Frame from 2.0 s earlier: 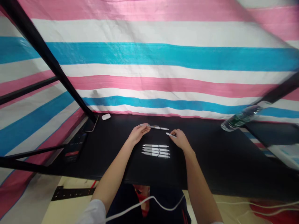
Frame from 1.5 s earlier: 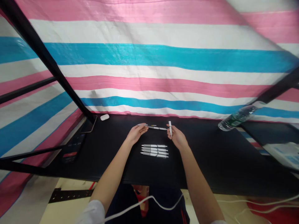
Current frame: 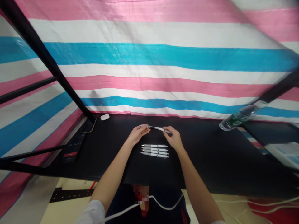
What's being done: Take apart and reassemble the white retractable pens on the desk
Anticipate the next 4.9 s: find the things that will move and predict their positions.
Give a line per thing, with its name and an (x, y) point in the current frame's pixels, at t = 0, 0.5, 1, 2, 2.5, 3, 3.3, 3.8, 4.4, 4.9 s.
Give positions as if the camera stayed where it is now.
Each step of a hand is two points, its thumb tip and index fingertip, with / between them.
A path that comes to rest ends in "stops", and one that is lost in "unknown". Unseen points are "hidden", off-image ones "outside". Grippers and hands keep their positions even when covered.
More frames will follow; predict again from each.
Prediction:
white retractable pen: (166, 131) (163, 130) (159, 128) stops
gray pen grip section: (145, 126) (147, 127) (148, 128) (150, 127) (151, 127) (150, 128) stops
left hand: (147, 126)/(148, 126) (149, 128)/(150, 127) (150, 127)/(150, 128) (149, 128)/(148, 125) (148, 127)/(148, 127) (148, 126)/(148, 128) (148, 126)/(148, 127) (150, 129)/(149, 127) (150, 128)/(149, 131) (150, 128)/(149, 131)

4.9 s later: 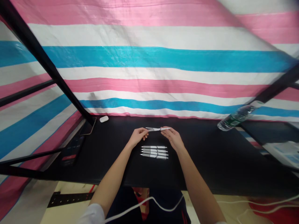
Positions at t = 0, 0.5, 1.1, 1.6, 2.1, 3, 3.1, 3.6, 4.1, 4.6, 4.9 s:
white retractable pen: (158, 129) (158, 130) (158, 130) (158, 130) (162, 130) (174, 131) (174, 131) (175, 131) (172, 132) (160, 131) (156, 134)
gray pen grip section: (151, 130) (151, 130) (151, 131) (151, 131) (154, 132) (166, 132) (166, 132) (167, 132) (164, 133) (155, 133) (150, 133)
left hand: (149, 130)/(148, 133) (150, 130)/(149, 133) (150, 130)/(149, 133) (150, 130)/(149, 133) (150, 130)/(151, 133) (144, 124)/(147, 129) (144, 124)/(147, 129) (144, 125)/(147, 129) (147, 128)/(149, 131) (152, 133)/(153, 134) (148, 134)/(149, 134)
right hand: (165, 129)/(164, 128) (165, 129)/(164, 128) (165, 129)/(164, 128) (165, 129)/(164, 128) (170, 126)/(169, 126) (191, 126)/(186, 131) (190, 126)/(186, 132) (190, 127)/(187, 132) (187, 126)/(183, 133) (168, 127)/(165, 129) (164, 133)/(164, 133)

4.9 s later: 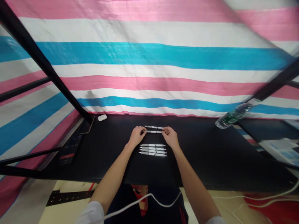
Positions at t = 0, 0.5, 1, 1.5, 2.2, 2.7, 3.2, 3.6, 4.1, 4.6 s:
white retractable pen: (153, 145) (153, 145) (153, 145) (153, 145) (156, 136) (156, 128) stops
gray pen grip section: (146, 145) (146, 145) (146, 145) (146, 145) (149, 135) (149, 127) stops
right hand: (162, 131)/(162, 131) (163, 133)/(161, 131) (165, 132)/(163, 132) (160, 135)/(159, 135) (158, 136)/(159, 137) (161, 130)/(161, 131) (161, 130)/(161, 131) (162, 129)/(161, 129) stops

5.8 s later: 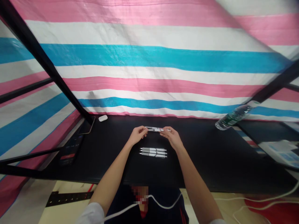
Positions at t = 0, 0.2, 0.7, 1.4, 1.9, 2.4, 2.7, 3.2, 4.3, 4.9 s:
white retractable pen: (158, 129) (158, 129) (158, 129) (155, 135) (161, 134) (162, 134) (161, 135) (160, 137) (171, 130) (169, 129)
gray pen grip section: (149, 128) (150, 128) (149, 128) (150, 131) (141, 125) (144, 134) (143, 133) (144, 134) (143, 133) (143, 131)
thin black ink refill: hidden hidden hidden hidden (152, 129) (154, 130) (153, 131) (152, 133) (154, 137) (154, 137)
left hand: (148, 129)/(148, 132) (149, 130)/(148, 131) (148, 129)/(148, 132) (148, 129)/(149, 128) (141, 123)/(140, 125) (144, 135)/(143, 134) (145, 134)/(144, 131) (150, 134)/(151, 135) (147, 132)/(148, 133) (144, 131)/(145, 130)
right hand: (164, 129)/(164, 129) (164, 129)/(164, 129) (164, 129)/(164, 129) (155, 138)/(152, 132) (159, 135)/(156, 130) (160, 135)/(156, 130) (160, 135)/(155, 130) (159, 137)/(153, 134) (171, 126)/(169, 125) (169, 127)/(169, 125)

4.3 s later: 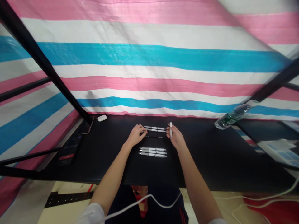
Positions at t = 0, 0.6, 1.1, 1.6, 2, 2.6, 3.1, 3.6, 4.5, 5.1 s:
white retractable pen: (171, 130) (169, 129) (168, 128) (170, 126) (171, 127) (170, 132) (171, 131) (174, 136) stops
gray pen grip section: (143, 133) (143, 131) (141, 125) (141, 126) (140, 123) (138, 130) (138, 130) hidden hidden hidden
thin black ink refill: (154, 137) (154, 137) (154, 137) (154, 137) (154, 137) (154, 137) (154, 137) (153, 137) (155, 127) (156, 126)
left hand: (147, 132)/(148, 133) (143, 131)/(144, 130) (143, 126)/(143, 123) (144, 127)/(143, 126) (141, 125)/(141, 122) (137, 131)/(139, 129) (141, 129)/(142, 128) (147, 136)/(146, 137) (148, 127)/(148, 128) (146, 126)/(145, 125)
right hand: (170, 126)/(169, 124) (169, 127)/(168, 125) (166, 129)/(169, 128) (168, 127)/(169, 125) (170, 127)/(168, 124) (171, 133)/(170, 131) (169, 130)/(168, 128) (159, 138)/(159, 139) (166, 127)/(164, 126) (169, 126)/(167, 125)

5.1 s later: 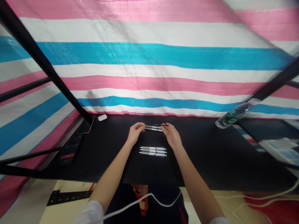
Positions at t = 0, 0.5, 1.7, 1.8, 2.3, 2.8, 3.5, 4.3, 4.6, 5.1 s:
white retractable pen: (175, 136) (175, 136) (175, 136) (175, 136) (175, 136) (175, 136) (175, 136) (175, 136) (171, 132) (172, 126)
gray pen grip section: hidden hidden (141, 124) (143, 125) (146, 128) (147, 128) (148, 128) (146, 126) stops
thin black ink refill: (156, 126) (156, 126) (163, 127) (163, 127) (161, 127) (160, 127) (157, 128) (154, 126) (150, 125) (151, 125)
right hand: (169, 125)/(167, 124) (165, 126)/(163, 125) (166, 126)/(165, 125) (166, 126)/(165, 125) (166, 126)/(164, 125) (164, 127)/(163, 126) (162, 128)/(160, 126) (160, 129)/(160, 126) (171, 132)/(173, 130) (172, 124)/(171, 124)

